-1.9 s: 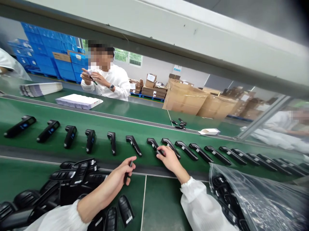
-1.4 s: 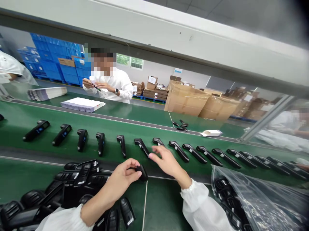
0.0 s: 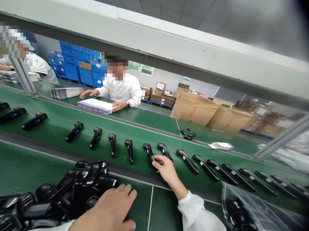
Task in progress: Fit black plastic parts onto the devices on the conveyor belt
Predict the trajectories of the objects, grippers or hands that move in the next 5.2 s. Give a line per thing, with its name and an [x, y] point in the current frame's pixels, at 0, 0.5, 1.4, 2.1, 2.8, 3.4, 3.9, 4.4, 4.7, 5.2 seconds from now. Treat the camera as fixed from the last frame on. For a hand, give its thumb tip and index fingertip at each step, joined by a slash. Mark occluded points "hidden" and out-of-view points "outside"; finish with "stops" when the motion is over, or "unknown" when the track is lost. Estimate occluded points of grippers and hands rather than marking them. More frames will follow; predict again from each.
black plastic cover: hidden hidden [114, 179] [138, 165] [154, 157] hidden hidden hidden hidden hidden
black plastic cover: hidden hidden hidden hidden [127, 167] [140, 158] [153, 159] hidden hidden hidden
black plastic cover: hidden hidden hidden hidden hidden hidden hidden [126, 167] [131, 179] [152, 155]
left hand: [130, 219]/[136, 195] [130, 190]/[135, 183] [112, 177]/[114, 180] [133, 171]/[131, 170] [131, 161]/[132, 157] [136, 163]/[133, 171] [99, 165]/[107, 163] [122, 164]/[124, 164] [122, 173]/[126, 174] [105, 175]/[108, 177]
right hand: [153, 163]/[152, 157] [152, 159]/[151, 150] [155, 163]/[153, 155] [141, 165]/[139, 163] [154, 156]/[155, 150] [146, 163]/[148, 153] [153, 160]/[152, 152] [150, 157]/[151, 148] [131, 176]/[128, 172] [151, 156]/[151, 151]

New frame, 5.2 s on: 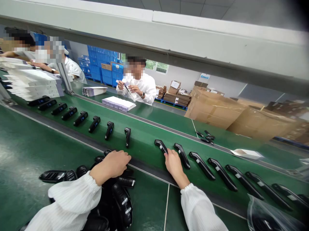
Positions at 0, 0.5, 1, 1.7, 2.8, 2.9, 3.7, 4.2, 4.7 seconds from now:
black plastic cover: hidden [137, 157] [140, 144] hidden hidden hidden hidden hidden hidden
black plastic cover: hidden hidden hidden hidden [115, 154] [115, 154] [113, 137] [125, 142] [131, 139]
left hand: [126, 165]/[128, 167] [138, 149]/[134, 150] [125, 177]/[130, 172] [125, 150]/[125, 150] [108, 150]/[114, 150] [108, 150]/[115, 150] [119, 138]/[117, 137] [121, 139]/[118, 143] [116, 137]/[113, 140]
right hand: [166, 153]/[166, 149] [139, 157]/[138, 151] [142, 148]/[141, 141] [123, 156]/[120, 144] [120, 167]/[123, 160] [124, 164]/[124, 160] [137, 143]/[138, 139] [125, 140]/[128, 138] [132, 142]/[133, 139]

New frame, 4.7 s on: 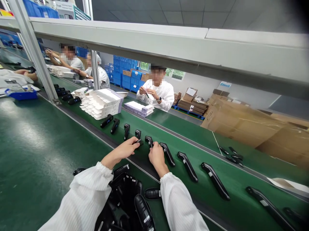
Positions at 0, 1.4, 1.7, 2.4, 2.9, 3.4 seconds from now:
black plastic cover: hidden [132, 156] [129, 159] [152, 144] hidden hidden
black plastic cover: hidden hidden hidden [125, 152] [144, 150] [149, 153]
left hand: [141, 144]/[138, 146] [131, 155]/[132, 154] [127, 152]/[129, 150] [122, 152]/[121, 152] [122, 165]/[118, 164] [117, 157]/[115, 161]
right hand: [153, 150]/[153, 146] [134, 152]/[131, 147] [131, 159]/[130, 153] [152, 147]/[154, 142] [143, 150]/[144, 149] [150, 154]/[148, 152]

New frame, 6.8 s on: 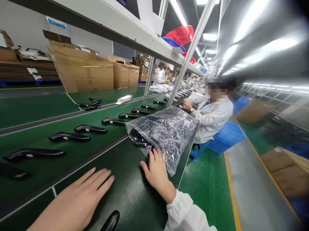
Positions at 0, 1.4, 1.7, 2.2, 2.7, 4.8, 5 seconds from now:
bunch of black plastic covers: [141, 141] [136, 151] [130, 176] [125, 195] [124, 193] outside outside
right hand: [141, 163]/[148, 151] [144, 146]/[147, 141] [132, 153]/[137, 146] [140, 139]/[143, 135] [135, 143]/[134, 137] outside outside

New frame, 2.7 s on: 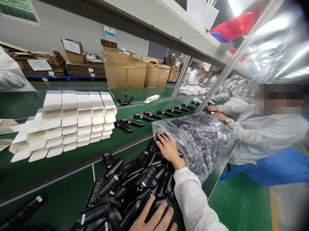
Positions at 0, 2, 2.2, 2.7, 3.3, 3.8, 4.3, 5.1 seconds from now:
bunch of black plastic covers: [142, 189] [54, 213] [60, 219] [68, 216] stops
black plastic cover: hidden hidden hidden [41, 175] [88, 145] [87, 141] hidden hidden
black plastic cover: hidden hidden hidden hidden [59, 188] [41, 186] [80, 151] hidden
left hand: outside/[175, 220] [101, 220]/[91, 226] [31, 204]/[26, 215] [42, 178]/[50, 177] [58, 189]/[67, 182] [38, 178]/[44, 172] [36, 219]/[52, 199] [26, 190]/[24, 201]
right hand: [157, 142]/[158, 136] [60, 188]/[59, 185] [59, 188]/[55, 191] [36, 172]/[51, 168] [85, 150]/[84, 145] [81, 144]/[85, 137] [74, 152]/[74, 150] [10, 200]/[6, 196]

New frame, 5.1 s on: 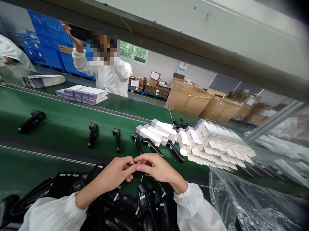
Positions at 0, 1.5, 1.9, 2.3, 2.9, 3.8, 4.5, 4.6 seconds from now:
black plastic cover: hidden [142, 153] [149, 149] hidden hidden hidden hidden hidden
black plastic cover: hidden hidden hidden [137, 185] [140, 156] [156, 149] hidden hidden
left hand: [139, 166]/[133, 172] [135, 169]/[134, 166] [140, 200]/[144, 202] [138, 189]/[141, 191] [130, 154]/[131, 158] [154, 177]/[154, 177] [34, 185]/[43, 175] outside
right hand: [137, 169]/[132, 163] [141, 158]/[138, 152] [149, 151]/[149, 143] [152, 155]/[148, 150] [139, 159]/[136, 152] [156, 151]/[156, 144] [116, 161]/[116, 156] [118, 153]/[117, 145]

